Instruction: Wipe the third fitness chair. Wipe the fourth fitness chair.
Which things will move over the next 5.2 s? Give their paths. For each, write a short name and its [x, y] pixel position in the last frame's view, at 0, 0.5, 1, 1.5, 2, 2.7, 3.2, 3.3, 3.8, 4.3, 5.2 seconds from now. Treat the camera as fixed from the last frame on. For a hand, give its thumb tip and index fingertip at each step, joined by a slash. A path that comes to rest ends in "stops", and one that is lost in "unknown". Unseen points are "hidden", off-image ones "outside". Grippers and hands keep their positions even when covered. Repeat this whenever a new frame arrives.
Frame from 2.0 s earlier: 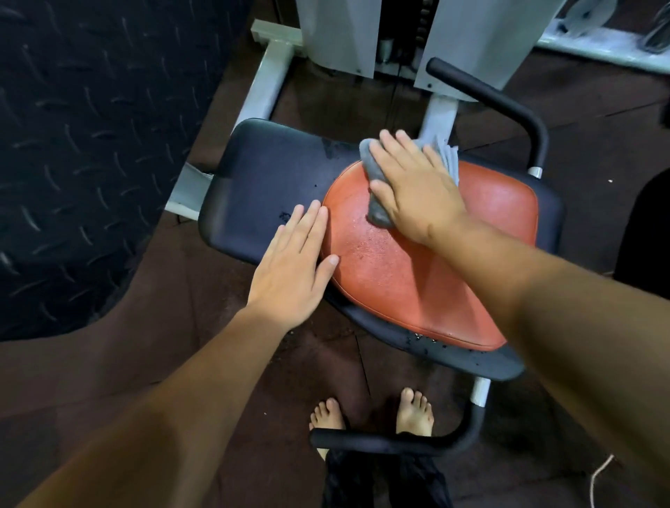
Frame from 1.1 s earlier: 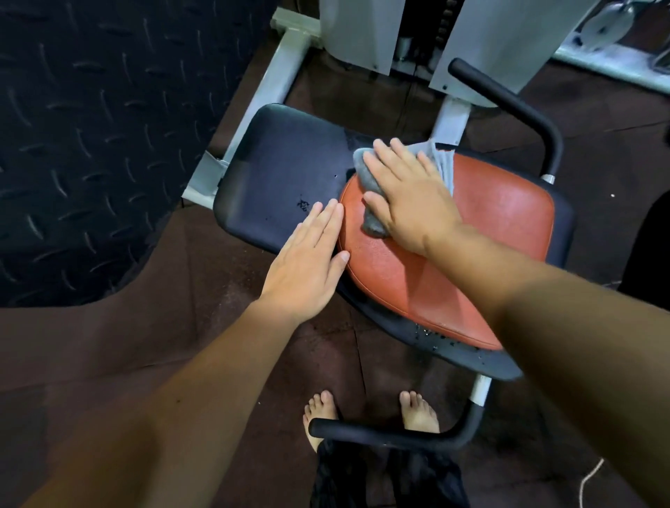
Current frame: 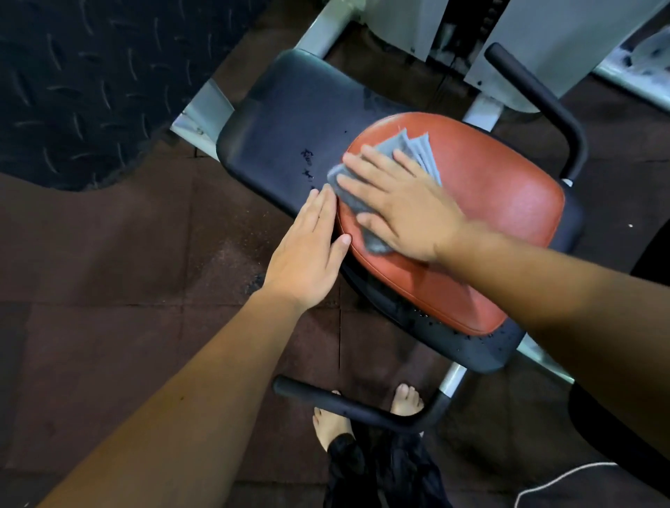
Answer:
gray cleaning cloth: [382, 186] [408, 225] [434, 243] [467, 276] [486, 276] [514, 189] [439, 150] [425, 156] [386, 209] [418, 245] hidden
left hand: [344, 233]/[327, 189] [364, 259]/[329, 213] [378, 272]/[339, 230] [394, 281]/[352, 236] [401, 284]/[355, 240] [403, 282]/[348, 239] [388, 276]/[336, 223] [387, 277]/[335, 223] [387, 285]/[333, 223] [400, 294]/[364, 215] outside
right hand: [364, 211]/[348, 170] [398, 263]/[376, 225] [414, 268]/[399, 225] [434, 289]/[440, 242] [451, 286]/[466, 240] [479, 182]/[505, 144] [402, 158]/[410, 111] [384, 187]/[389, 137] [364, 250]/[350, 196] [440, 255]/[411, 212] unknown

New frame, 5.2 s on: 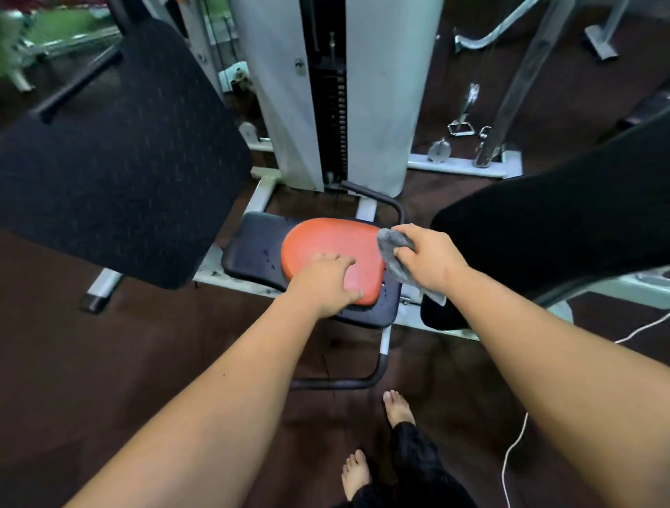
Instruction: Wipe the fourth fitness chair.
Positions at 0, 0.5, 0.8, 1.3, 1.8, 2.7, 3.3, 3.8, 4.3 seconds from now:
gray cleaning cloth: [400, 259] [556, 250] outside outside outside outside outside outside outside
left hand: [360, 292]/[352, 256] [509, 281]/[503, 230] outside outside outside outside outside outside outside
right hand: [405, 251]/[390, 237] [582, 238]/[558, 213] outside outside outside outside outside outside outside

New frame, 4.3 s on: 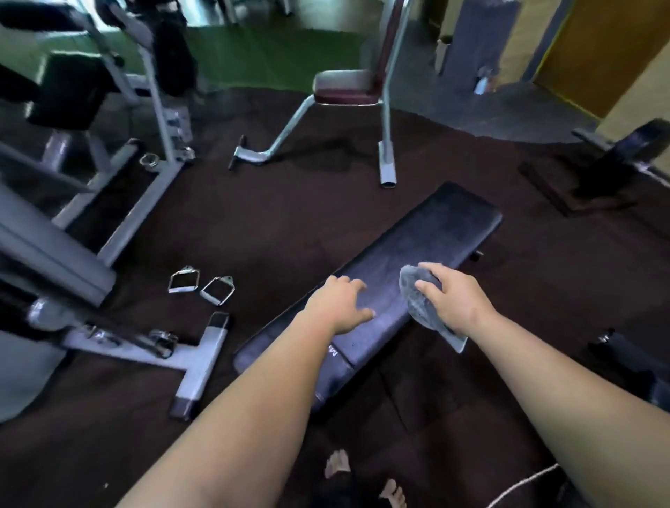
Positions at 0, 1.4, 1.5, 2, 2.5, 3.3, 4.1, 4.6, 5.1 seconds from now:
gray cleaning cloth: [422, 300] [297, 343] [285, 331] [281, 335] [267, 350] [275, 383] [259, 369] [262, 372] [259, 362]
left hand: [371, 311]/[360, 284] [270, 382]/[253, 370] [268, 382]/[253, 370] [269, 384]/[253, 370] [253, 399]/[240, 382] [249, 406]/[238, 388] [261, 422]/[249, 403] [268, 430]/[254, 410] [273, 430]/[254, 410]
right hand: [417, 281]/[415, 268] [284, 354]/[275, 337] [272, 341]/[265, 323] [268, 346]/[263, 327] [256, 364]/[246, 345] [266, 402]/[252, 383] [247, 389]/[240, 366] [257, 398]/[248, 374] [246, 380]/[241, 356]

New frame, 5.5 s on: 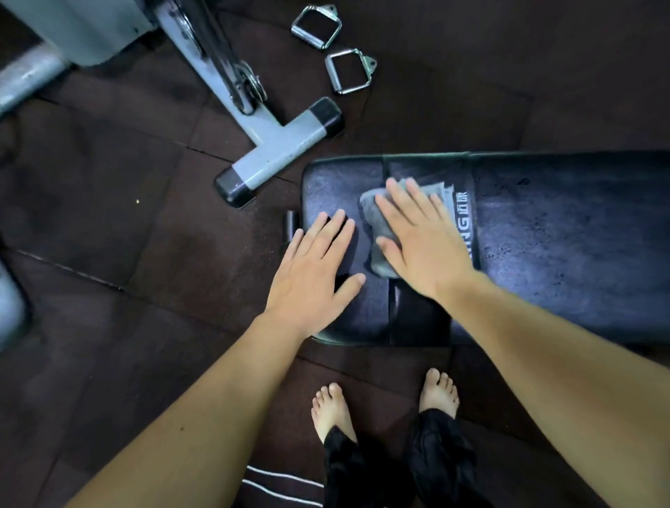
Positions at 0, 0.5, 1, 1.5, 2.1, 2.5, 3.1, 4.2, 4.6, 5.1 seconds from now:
gray cleaning cloth: [408, 225] [438, 280] [435, 305] [461, 222] [584, 180] [510, 183] [513, 181] [514, 259] [521, 298] [562, 285]
left hand: [359, 272]/[346, 220] [366, 236]/[357, 193] [369, 234]/[361, 195] [422, 226]/[410, 183] [460, 219]/[443, 177] [460, 219]/[444, 176] [459, 218]/[444, 176] [460, 223]/[444, 180] [460, 223]/[444, 180] [482, 229]/[467, 183]
right hand: [383, 236]/[386, 196] [416, 271]/[418, 232] [413, 315]/[413, 274] [441, 231]/[443, 190] [555, 185]/[561, 148] [484, 193]/[489, 156] [482, 185]/[487, 152] [487, 270]/[483, 234] [490, 300]/[497, 263] [524, 283]/[537, 247]

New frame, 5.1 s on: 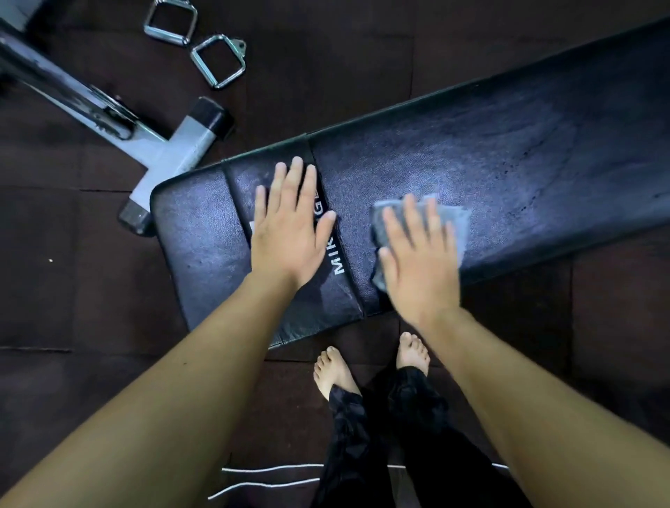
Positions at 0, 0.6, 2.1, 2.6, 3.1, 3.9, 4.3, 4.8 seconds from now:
gray cleaning cloth: [419, 241] [476, 203] [460, 132] [487, 127] [481, 201] [592, 167] [643, 160] outside
left hand: [330, 210]/[306, 168] [408, 179]/[386, 142] [413, 179]/[391, 138] [412, 181]/[390, 138] [412, 181]/[390, 138] [447, 164]/[425, 123] [530, 132]/[504, 94] [539, 135]/[517, 96]
right hand: [386, 249]/[390, 210] [444, 223]/[445, 184] [436, 147]/[431, 110] [461, 142]/[458, 105] [457, 218]/[452, 179] [565, 169]/[580, 132] [613, 171]/[611, 133] [644, 148]/[642, 110]

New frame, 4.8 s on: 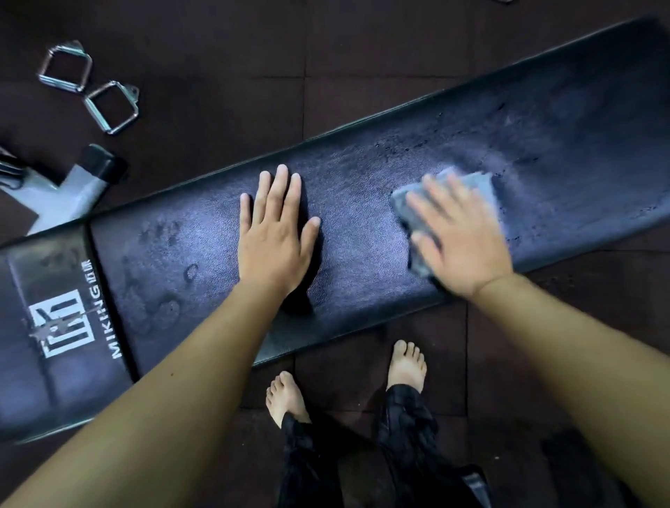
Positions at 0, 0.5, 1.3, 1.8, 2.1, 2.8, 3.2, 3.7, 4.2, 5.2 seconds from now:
gray cleaning cloth: [445, 218] [462, 139] [367, 166] [370, 184] [456, 155] [484, 219] [548, 184] [597, 130] [618, 92] [642, 74]
left hand: [311, 215]/[289, 176] [311, 215]/[287, 175] [310, 217]/[286, 176] [310, 215]/[287, 175] [311, 216]/[290, 175] [446, 164]/[432, 119] [471, 148]/[459, 103] [464, 141]/[449, 97] [457, 147]/[446, 102] [459, 147]/[445, 104]
right hand: [419, 225]/[420, 186] [431, 143]/[442, 105] [349, 185]/[341, 147] [368, 194]/[359, 157] [420, 158]/[433, 118] [467, 234]/[465, 194] [501, 196]/[513, 157] [555, 129]/[576, 91] [576, 93]/[594, 56] [609, 70]/[620, 36]

